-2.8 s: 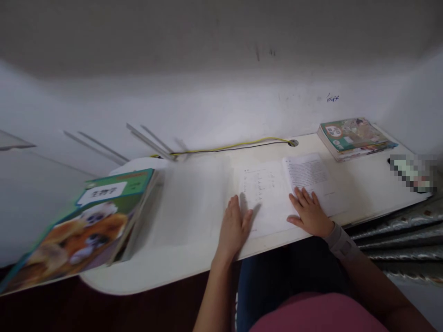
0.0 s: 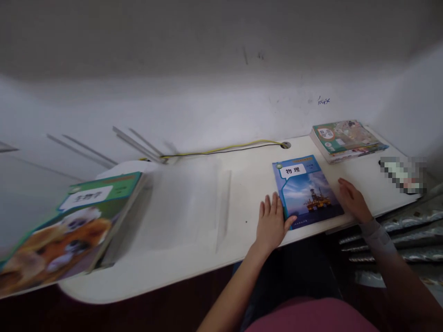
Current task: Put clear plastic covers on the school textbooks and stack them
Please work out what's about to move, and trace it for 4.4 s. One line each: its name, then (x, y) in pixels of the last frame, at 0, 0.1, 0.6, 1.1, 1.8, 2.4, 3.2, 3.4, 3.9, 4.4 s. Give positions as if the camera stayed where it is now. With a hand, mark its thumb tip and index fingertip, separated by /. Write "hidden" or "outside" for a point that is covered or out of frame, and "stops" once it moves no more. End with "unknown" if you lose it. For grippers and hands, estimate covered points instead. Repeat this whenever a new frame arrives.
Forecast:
blue physics textbook: (307, 190) (307, 190) (306, 191) (304, 188) (296, 192) (295, 195) stops
clear plastic book cover: (260, 198) (260, 198) (260, 199) (256, 196) (239, 196) stops
left hand: (295, 217)/(282, 199) (294, 217)/(281, 199) (295, 217)/(281, 199) (271, 214)/(262, 197) (251, 216)/(241, 201) (252, 216)/(240, 200) (251, 217)/(238, 203) (249, 218)/(238, 203) (251, 218)/(240, 203) (254, 222)/(254, 208)
right hand: (339, 187)/(335, 181) (338, 190)/(333, 184) (335, 192)/(328, 186) (283, 213)/(278, 196) (259, 220)/(257, 204) (255, 240)/(256, 220) (258, 233)/(256, 218) (263, 224)/(256, 213) (257, 232)/(254, 218) unknown

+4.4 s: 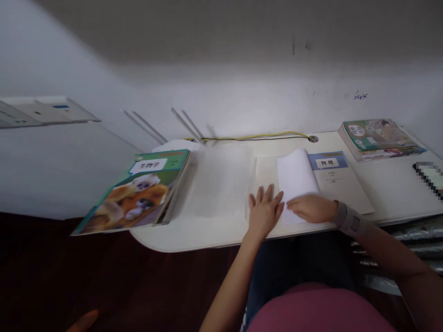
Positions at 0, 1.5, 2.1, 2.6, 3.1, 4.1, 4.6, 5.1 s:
blue physics textbook: (320, 185) (315, 188) (312, 188) (313, 188) (312, 188) (309, 187) (324, 183) (335, 178)
clear plastic book cover: (267, 180) (266, 183) (264, 184) (267, 186) (267, 186) (265, 187) (292, 168) (335, 178)
left hand: (282, 204)/(282, 193) (292, 218)/(289, 197) (295, 221)/(289, 202) (294, 219)/(287, 204) (279, 210)/(279, 197) (253, 209)/(250, 209) (258, 173)/(278, 170) (344, 176)/(335, 158)

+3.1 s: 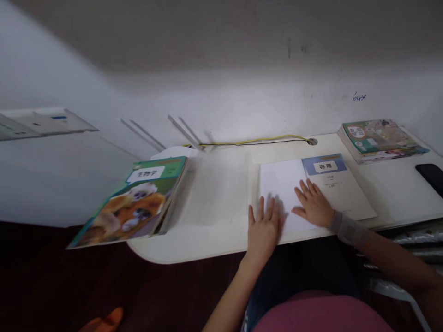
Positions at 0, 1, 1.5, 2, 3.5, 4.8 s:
blue physics textbook: (314, 193) (310, 192) (325, 188) (336, 182) (304, 193) (307, 196)
clear plastic book cover: (267, 192) (265, 193) (291, 174) (336, 182) (304, 182) (308, 193)
left hand: (280, 217)/(280, 203) (253, 216)/(250, 215) (257, 181)/(277, 176) (346, 180)/(336, 161) (274, 166)/(273, 167) (292, 182)/(287, 170)
right hand: (293, 211)/(295, 189) (396, 192)/(398, 183) (323, 217)/(322, 194) (353, 193)/(334, 191) (321, 163)/(321, 163) (296, 187)/(295, 174)

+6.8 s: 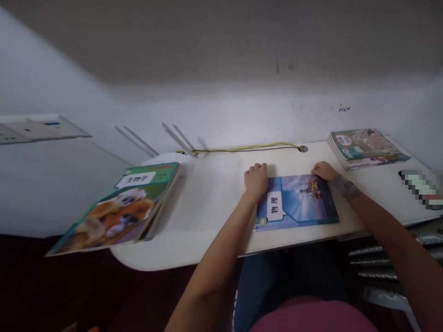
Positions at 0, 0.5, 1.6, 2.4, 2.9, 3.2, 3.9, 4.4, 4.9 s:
blue physics textbook: (296, 200) (296, 202) (296, 201) (312, 151) (359, 139) (360, 140) (362, 143) stops
clear plastic book cover: (296, 199) (296, 202) (296, 201) (312, 151) (359, 139) (360, 140) (362, 143) stops
clear plastic book cover: hidden hidden hidden hidden hidden hidden (208, 189) (211, 194) (243, 140)
left hand: (274, 176)/(271, 171) (295, 186)/(293, 176) (265, 179)/(263, 187) (280, 165)/(283, 160) (346, 140)/(344, 138) (346, 137)/(344, 138) (228, 209)/(222, 199) (227, 202)/(230, 206) (213, 202)/(216, 193)
right hand: (312, 172)/(314, 173) (293, 186)/(292, 176) (310, 184)/(310, 173) (317, 178)/(312, 173) (312, 178)/(309, 171) (312, 180)/(308, 173) (316, 180)/(312, 175) (274, 218)/(274, 196) (312, 208)/(321, 188)

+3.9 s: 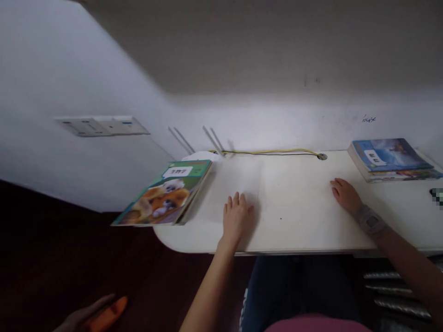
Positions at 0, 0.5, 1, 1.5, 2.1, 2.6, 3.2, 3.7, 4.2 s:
clear plastic book cover: (234, 186) (238, 191) (272, 145) (299, 199) (307, 198) stops
green biology textbook: (168, 192) (168, 192) (168, 192) (168, 192) (171, 190) (172, 195) (227, 161) (294, 178) (297, 198)
left hand: (249, 207)/(244, 197) (250, 199)/(252, 204) (242, 197)/(243, 190) (249, 219)/(248, 213) (192, 196)/(178, 192) (181, 203)/(183, 202) (192, 194)/(185, 173) (273, 192)/(271, 176) (272, 206)/(273, 197)
right hand: (334, 189)/(330, 183) (291, 221)/(292, 200) (331, 215)/(343, 196) (328, 228)/(326, 212) (291, 242)/(286, 224) (291, 239)/(287, 221) (302, 225)/(303, 201) (328, 210)/(330, 192) (317, 214)/(317, 202)

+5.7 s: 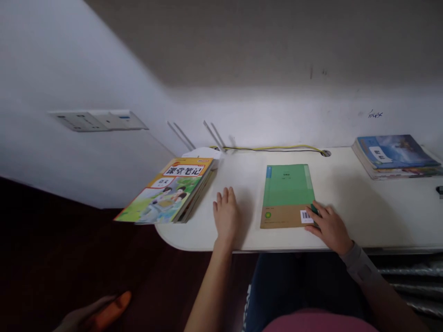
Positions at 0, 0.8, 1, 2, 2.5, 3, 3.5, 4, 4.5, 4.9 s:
clear plastic book cover: (310, 196) (310, 196) (310, 196) (310, 196) (310, 196) (329, 193) (340, 195) stops
green biology textbook: (288, 196) (283, 194) (281, 194) (280, 193) (281, 190) (285, 194) (291, 195) stops
left hand: (239, 202)/(239, 185) (286, 212)/(276, 195) (274, 210)/(263, 195) (282, 209)/(282, 194) (277, 214)/(273, 195) (329, 223)/(324, 202) (341, 227)/(335, 206) (348, 229)/(341, 205) (354, 234)/(344, 208) (350, 232)/(342, 208)
right hand: (308, 225)/(306, 208) (309, 223)/(305, 208) (308, 223)/(303, 209) (302, 217)/(300, 211) (284, 210)/(290, 218) (332, 214)/(330, 203) (344, 223)/(342, 207) (348, 221)/(344, 206) (344, 223)/(344, 205) (343, 220)/(341, 206)

